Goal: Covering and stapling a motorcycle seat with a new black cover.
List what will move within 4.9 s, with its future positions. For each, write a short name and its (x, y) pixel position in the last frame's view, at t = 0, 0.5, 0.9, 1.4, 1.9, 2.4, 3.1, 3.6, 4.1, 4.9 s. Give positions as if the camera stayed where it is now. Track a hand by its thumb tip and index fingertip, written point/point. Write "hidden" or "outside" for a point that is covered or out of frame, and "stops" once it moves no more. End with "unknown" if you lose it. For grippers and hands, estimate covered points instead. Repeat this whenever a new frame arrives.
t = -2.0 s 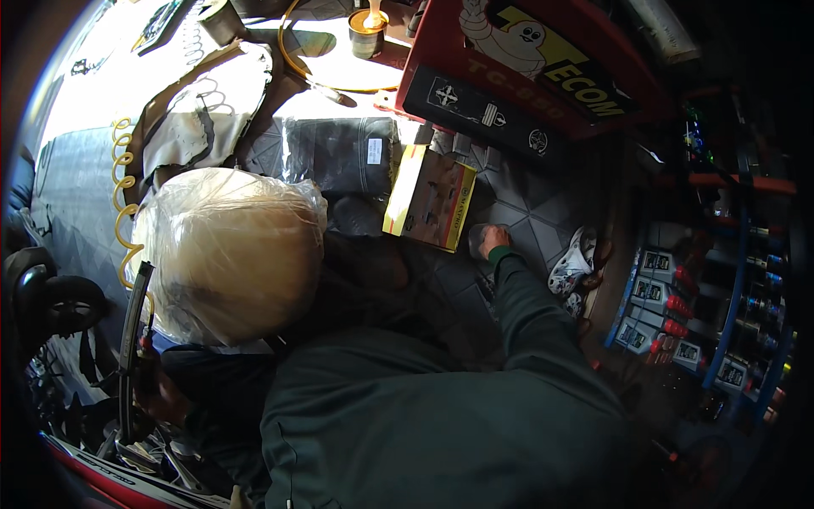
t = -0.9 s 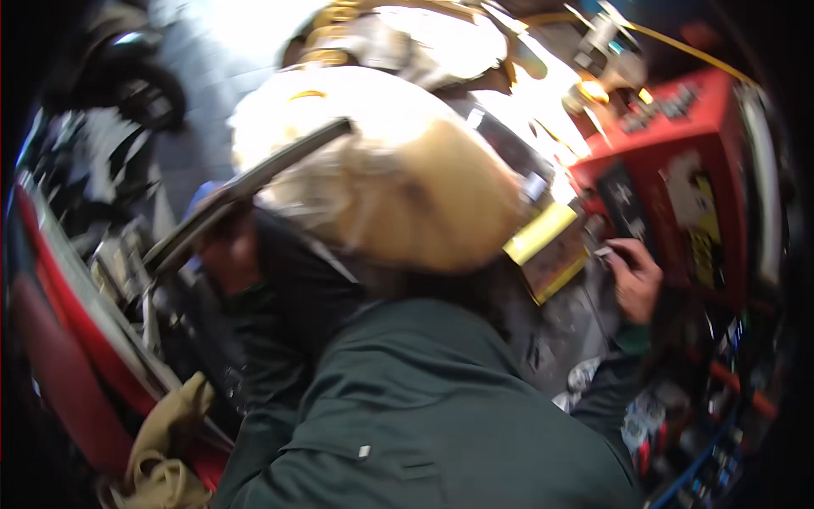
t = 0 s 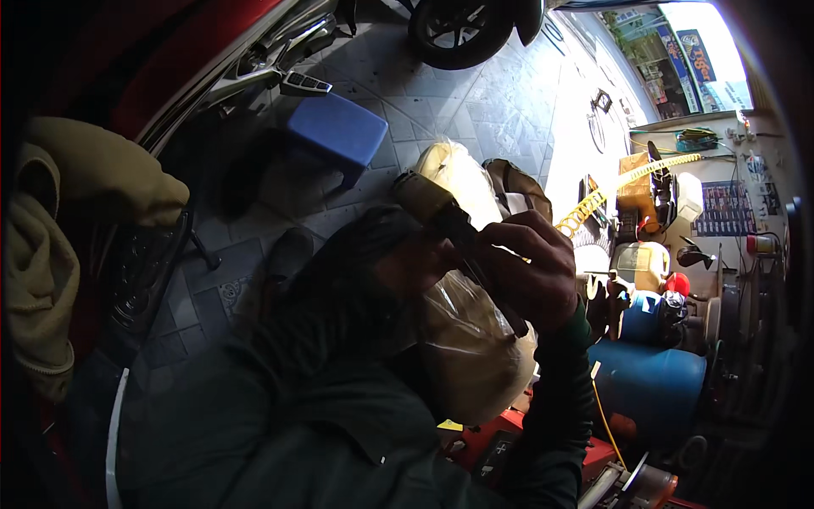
pneumatic staple gun: (448, 232) (448, 235) (473, 246) (479, 223) (479, 214) (481, 214) (529, 242) (627, 449) (571, 419) (474, 368)
foam motorcycle seat: (468, 286) (468, 286) (468, 286) (468, 286) (468, 286) (468, 286) (468, 286) (468, 286) (468, 286) (435, 295)
left hand: (463, 263)/(472, 250) (452, 239)/(455, 239) (447, 229)/(454, 230) (463, 243)/(478, 241) (469, 234)/(476, 240) (468, 229)/(474, 236) (502, 232)/(512, 231) (576, 454)/(614, 425) (425, 251)/(422, 237) (388, 208)/(397, 223)
right hand: (488, 263)/(479, 249) (501, 266)/(516, 241) (495, 306)/(510, 278) (478, 194)/(493, 159) (486, 167)/(487, 158) (557, 166)/(572, 123) (487, 355)/(523, 344) (596, 398)/(619, 390) (553, 405)/(575, 402) (454, 376)/(460, 365)

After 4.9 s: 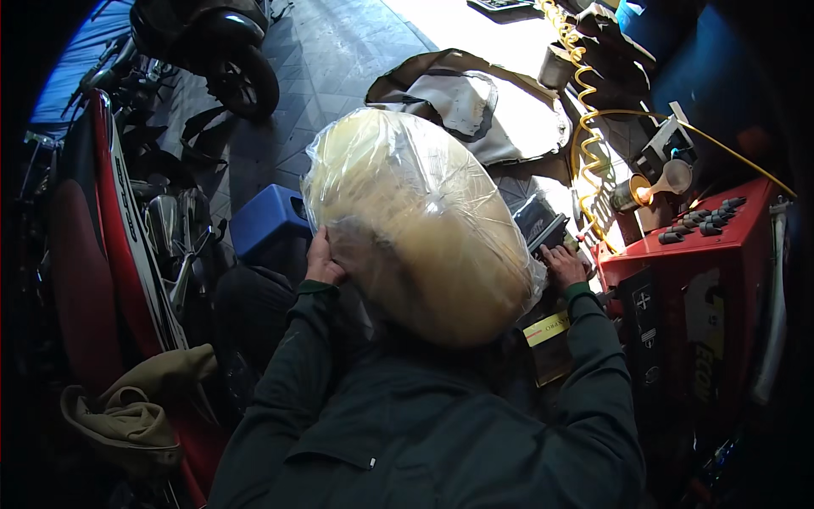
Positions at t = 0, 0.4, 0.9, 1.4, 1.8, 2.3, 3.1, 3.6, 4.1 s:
pneumatic staple gun: (548, 239) (553, 238) (511, 166) (507, 184) stops
foam motorcycle seat: (420, 229) (424, 228) (432, 218) (438, 218) (196, 261) stops
black seat cover: (534, 227) (534, 227) (534, 227) (546, 237) (574, 227) (135, 356) (113, 375) (121, 398) (177, 335)
clear plastic bag: (534, 224) (534, 224) (534, 224) (548, 236) (577, 224) (136, 335) (108, 378) (121, 391) (175, 325)
left hand: (323, 223)/(344, 220) (313, 219)/(327, 220) (335, 242)/(330, 229) (325, 247)/(319, 228) (354, 243)/(353, 218) (399, 270)/(304, 160) (299, 239)/(295, 239) (247, 263)/(244, 250) (194, 271)/(188, 264)
right hand: (550, 262)/(544, 246) (559, 250)/(553, 234) (515, 179)/(510, 169) (552, 242)/(566, 239) (570, 258)/(583, 254) (552, 308)/(558, 275) (357, 236)/(335, 176) (281, 284)/(247, 241) (302, 251)/(316, 251)

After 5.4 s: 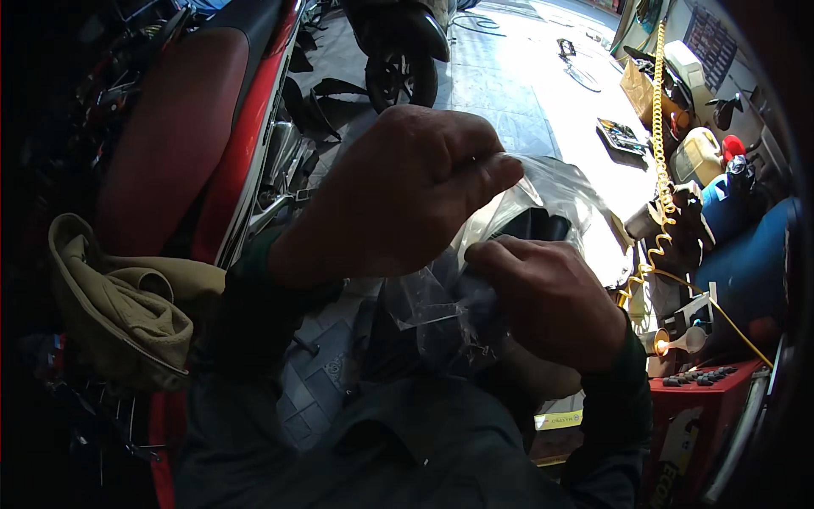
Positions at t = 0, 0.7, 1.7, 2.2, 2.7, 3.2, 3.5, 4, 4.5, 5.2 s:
black seat cover: (477, 286) (582, 335) (614, 473) (644, 502) (637, 325) (501, 316) (502, 329) (492, 331) (496, 334) (624, 182)
clear plastic bag: (464, 267) (543, 310) (599, 268) (599, 353) (613, 343) (628, 332) (638, 324) stops
left hand: (518, 170)/(483, 188) (507, 317)/(554, 211) (637, 240)/(630, 259) (614, 441)/(629, 422) (597, 348)/(610, 307) (384, 238)/(396, 233) (397, 270)/(392, 237) (318, 286)/(324, 269) (365, 308)/(392, 301) outside
right hand: (502, 302)/(467, 262) (598, 368)/(609, 348) outside outside (699, 426)/(690, 425) (659, 369)/(651, 361) (627, 367)/(635, 353) (604, 402)/(614, 392) (531, 450)/(530, 431) unknown

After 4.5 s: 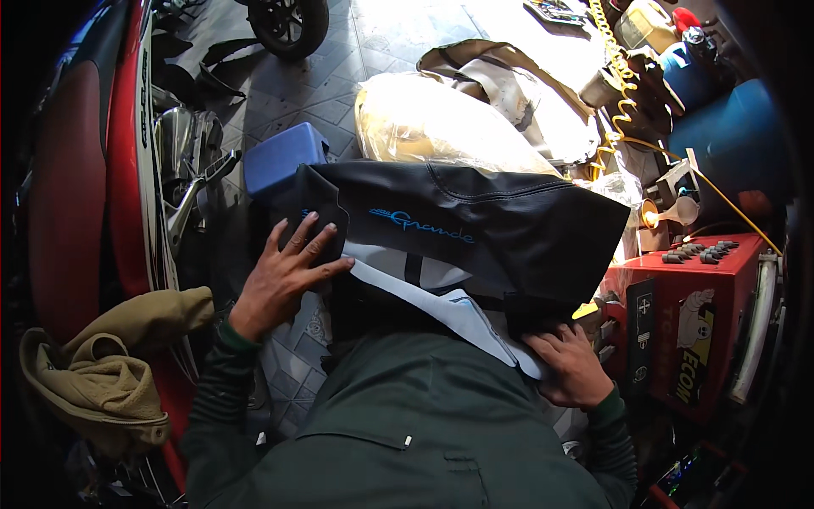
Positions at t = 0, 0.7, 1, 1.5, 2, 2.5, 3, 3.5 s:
black seat cover: (458, 248) (570, 9) (461, 153) (475, 193) (475, 146) (503, 227) (481, 215) (536, 197)

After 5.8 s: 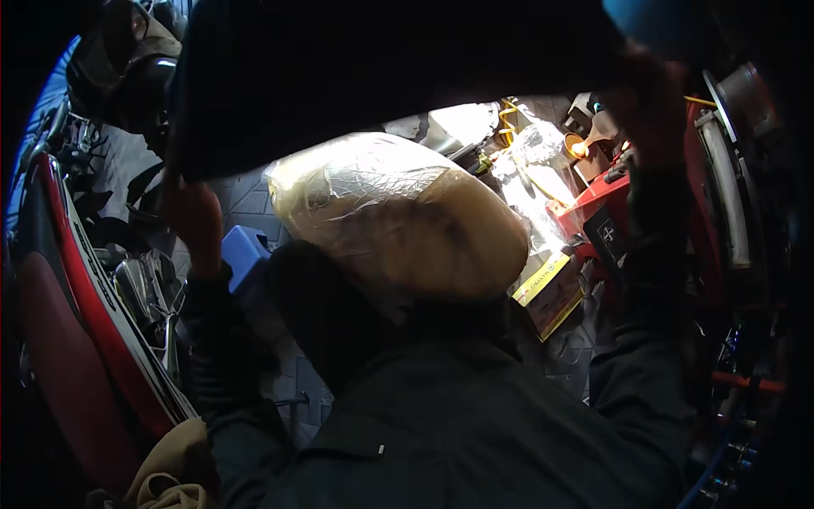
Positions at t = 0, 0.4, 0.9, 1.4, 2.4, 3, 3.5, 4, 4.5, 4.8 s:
foam motorcycle seat: (404, 216) (404, 216) (404, 216) (404, 216) (404, 216) (404, 216) (406, 232) (399, 233) (400, 231) (321, 135)
black seat cover: (394, 70) (427, 218) (419, 223) (427, 227) (405, 216) (388, 219) (433, 224) (416, 229) (403, 231) (316, 127)
left hand: (186, 168)/(184, 140) (321, 269)/(331, 246) (462, 327)/(481, 309) (462, 217)/(467, 181) (460, 232)/(434, 169) (462, 228)/(447, 186) (438, 213)/(436, 180) (481, 323)/(501, 295) (445, 302)/(454, 254) (363, 206)/(324, 136)
right hand: (601, 79)/(605, 54) (530, 251)/(524, 238) (511, 246)/(508, 240) (532, 248)/(520, 239) (527, 235)/(512, 239) (525, 245)/(506, 240) (516, 252)/(505, 247) (525, 239)/(506, 232) (523, 226)/(496, 215) (379, 72)/(355, 86)

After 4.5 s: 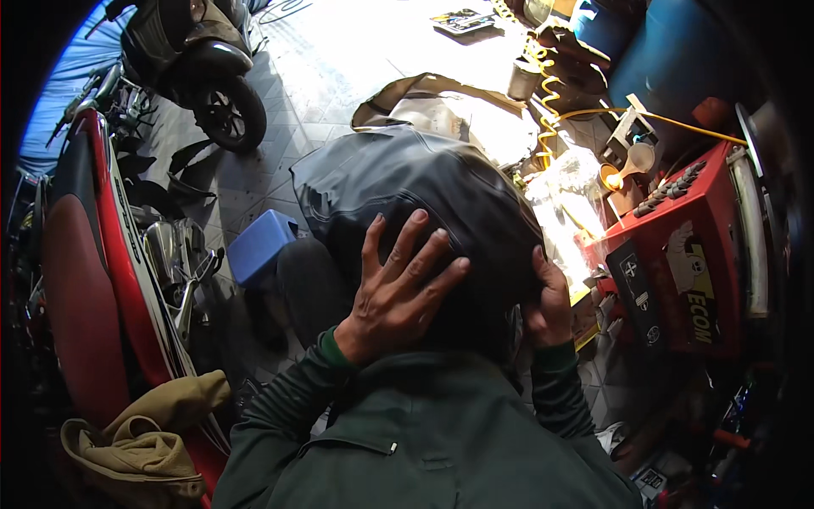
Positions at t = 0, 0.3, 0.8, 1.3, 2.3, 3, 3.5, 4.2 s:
foam motorcycle seat: (426, 235) (362, 130) (293, 146) (340, 135) (359, 122) (361, 122) (362, 122) (353, 125)
black seat cover: (422, 232) (345, 119) (172, 241) (200, 174) outside outside outside (338, 3)
left hand: (451, 306)/(464, 258) (381, 197)/(347, 126) (168, 95)/(132, 31) (218, 33)/outside outside outside (244, 10)/outside outside
right hand: (542, 246)/(519, 232) (407, 75)/(388, 87) (197, 3)/(155, 27) outside outside outside outside outside

